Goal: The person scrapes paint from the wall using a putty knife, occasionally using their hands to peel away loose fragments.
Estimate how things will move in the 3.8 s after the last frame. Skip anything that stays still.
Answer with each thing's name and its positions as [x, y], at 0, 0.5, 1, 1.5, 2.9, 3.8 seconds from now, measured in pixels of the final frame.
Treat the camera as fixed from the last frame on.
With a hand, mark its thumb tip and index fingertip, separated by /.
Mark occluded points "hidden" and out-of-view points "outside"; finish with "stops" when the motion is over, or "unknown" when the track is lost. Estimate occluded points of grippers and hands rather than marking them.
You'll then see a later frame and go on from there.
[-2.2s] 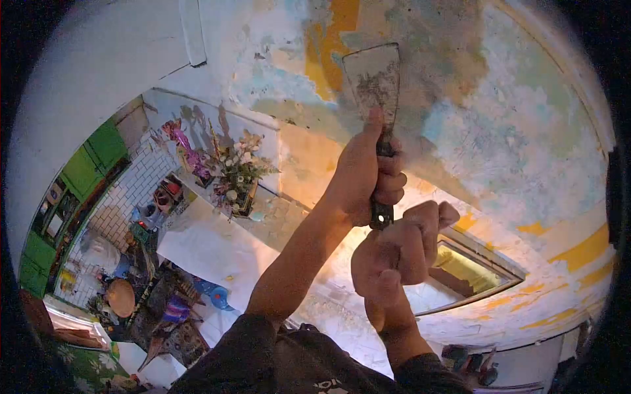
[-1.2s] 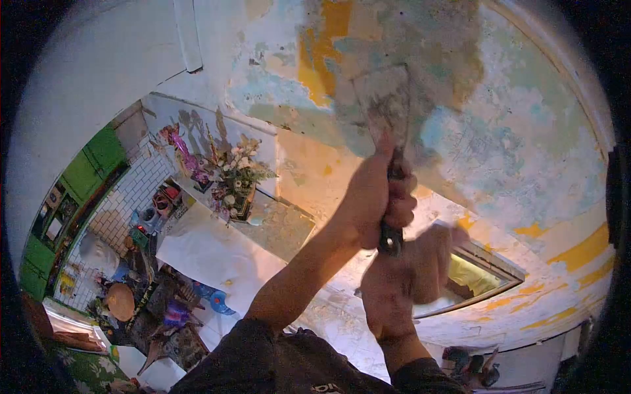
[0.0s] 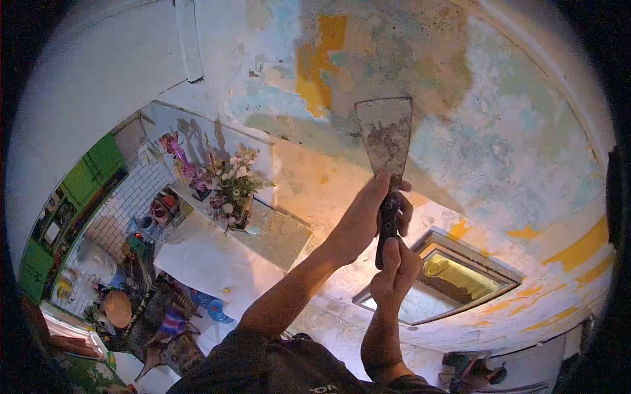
metal putty knife with black handle: [388, 169] [385, 160] [388, 155] [392, 158] [394, 135] [397, 137]
left hand: [381, 170]/[407, 190] [390, 221]/[404, 201] [423, 224]/[424, 213] [417, 237]/[421, 223] [420, 225]/[437, 200] [439, 226]/[439, 205]
right hand: [394, 236]/[385, 256] [383, 236]/[380, 246] [430, 233]/[424, 240] [423, 245]/[428, 235] [412, 255]/[435, 246] [484, 254]/[474, 252]

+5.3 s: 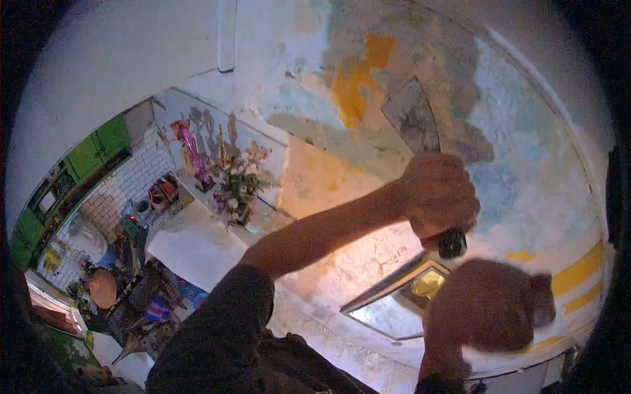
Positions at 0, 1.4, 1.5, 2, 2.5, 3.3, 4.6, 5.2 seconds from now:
left hand: [460, 223]/[457, 210] [470, 224]/[466, 214] [469, 219]/[464, 208] [467, 222]/[464, 211] [467, 215]/[463, 205] [450, 237]/[452, 220] [422, 249]/[460, 210] [448, 227]/[459, 212]
right hand: [521, 292]/[509, 292] [528, 263]/[510, 263] [528, 263]/[512, 261] [517, 271]/[517, 269] [515, 280]/[529, 274] [541, 274]/[542, 273] [529, 266]/[514, 269] [531, 263]/[522, 274]

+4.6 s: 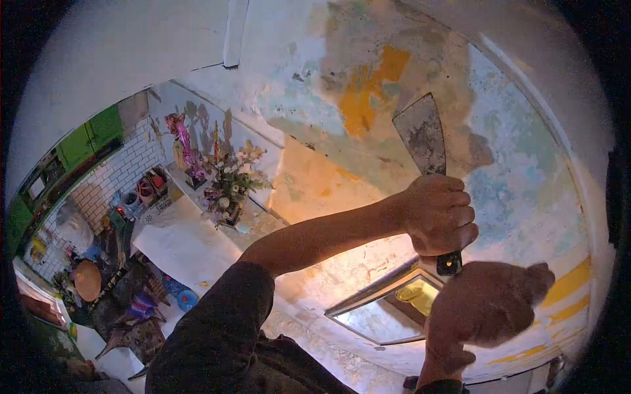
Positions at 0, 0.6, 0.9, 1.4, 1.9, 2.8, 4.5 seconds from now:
metal putty knife with black handle: [432, 167] [434, 165] [435, 167] [433, 164] [422, 155] [432, 158] [431, 148]
left hand: [425, 262]/[461, 226] [448, 241]/[460, 228] [467, 235]/[466, 223] [460, 234]/[461, 222] [449, 223]/[456, 214] [450, 234]/[462, 216] [457, 224]/[455, 210]
right hand: [522, 280]/[509, 282] [523, 277]/[514, 287] [542, 296]/[520, 296] [529, 258]/[515, 283] [521, 245]/[518, 263] [498, 276]/[514, 277] [510, 267]/[520, 241]

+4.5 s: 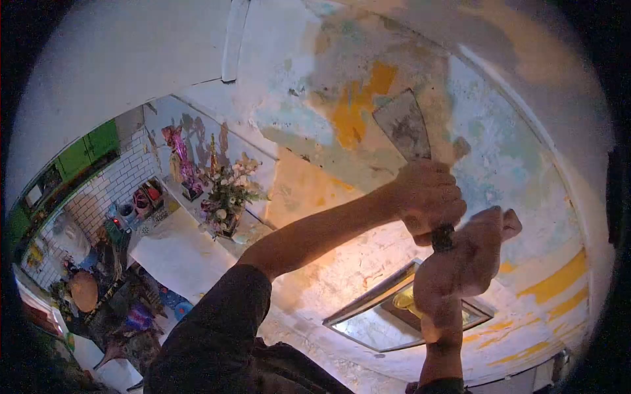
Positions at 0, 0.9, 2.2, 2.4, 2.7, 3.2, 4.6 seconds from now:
left hand: [445, 225]/[442, 212] [447, 227]/[449, 215] [445, 210]/[451, 191] [437, 212]/[445, 195] [436, 226]/[443, 210] [436, 234]/[436, 221] [449, 229]/[444, 215]
right hand: [498, 262]/[507, 237] [472, 234]/[500, 220] [490, 246]/[499, 225] [475, 252]/[492, 259] [497, 265]/[497, 263] [452, 306]/[478, 324] [496, 267]/[481, 285]

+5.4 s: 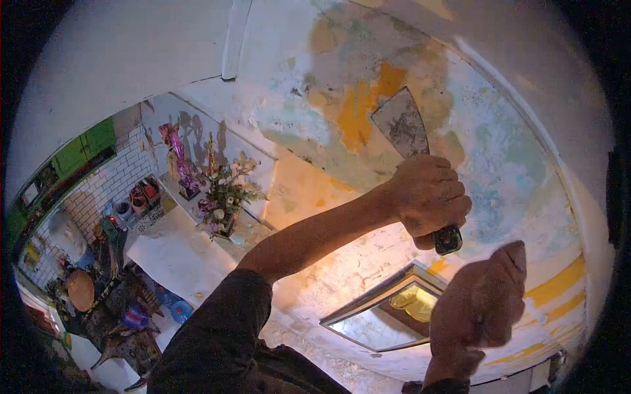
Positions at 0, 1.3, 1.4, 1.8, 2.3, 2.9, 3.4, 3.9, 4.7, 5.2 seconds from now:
metal putty knife with black handle: [416, 153] [412, 151] [407, 145] [389, 137] [334, 264] [350, 253] [370, 213] [372, 206] [380, 198] [381, 188]
left hand: [450, 225]/[454, 207] [433, 223]/[443, 202] [421, 218]/[433, 199] [413, 211]/[420, 189] [345, 304]/[362, 295] [329, 274]/[313, 249] [368, 214]/[378, 237] [373, 206]/[378, 229] [380, 199]/[390, 219] [380, 189]/[395, 209]
right hand: [465, 270]/[476, 292] [466, 241]/[473, 240] [461, 257]/[471, 247] [460, 232]/[466, 207] [351, 311]/[357, 316] [355, 308]/[349, 314] [358, 268]/[352, 276] [371, 270]/[388, 260] [413, 315]/[434, 297] [411, 290]/[429, 272]

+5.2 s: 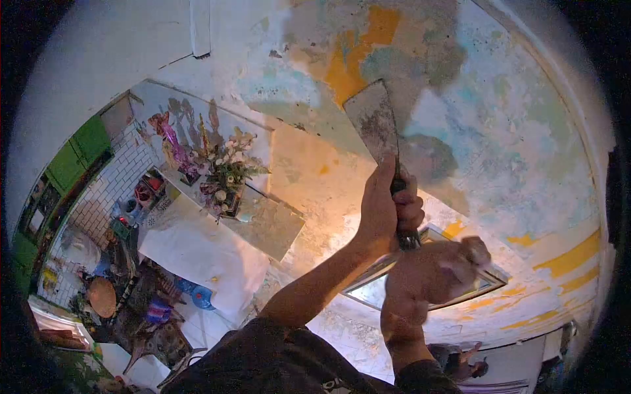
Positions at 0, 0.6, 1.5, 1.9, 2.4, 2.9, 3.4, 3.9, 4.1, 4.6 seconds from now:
metal putty knife with black handle: [386, 153] [418, 154] [411, 149] [414, 146] [405, 148] [393, 142] [409, 149] [400, 150] [414, 153] [422, 157]
left hand: [386, 154]/[405, 177] [408, 143]/[437, 162] [408, 141]/[435, 162] [410, 138]/[433, 160] [404, 144]/[427, 160] [392, 135]/[414, 148] [398, 137]/[423, 150] [398, 141]/[420, 159] [414, 152]/[432, 173] [421, 142]/[438, 169]
right hand: [429, 278]/[449, 256] [498, 265]/[503, 205] [519, 270]/[552, 221] [533, 245]/[560, 217] [520, 240]/[560, 217] [512, 319]/[549, 291] [479, 371]/[572, 304] [507, 276]/[532, 238] [460, 217]/[474, 217] [425, 221]/[420, 231]

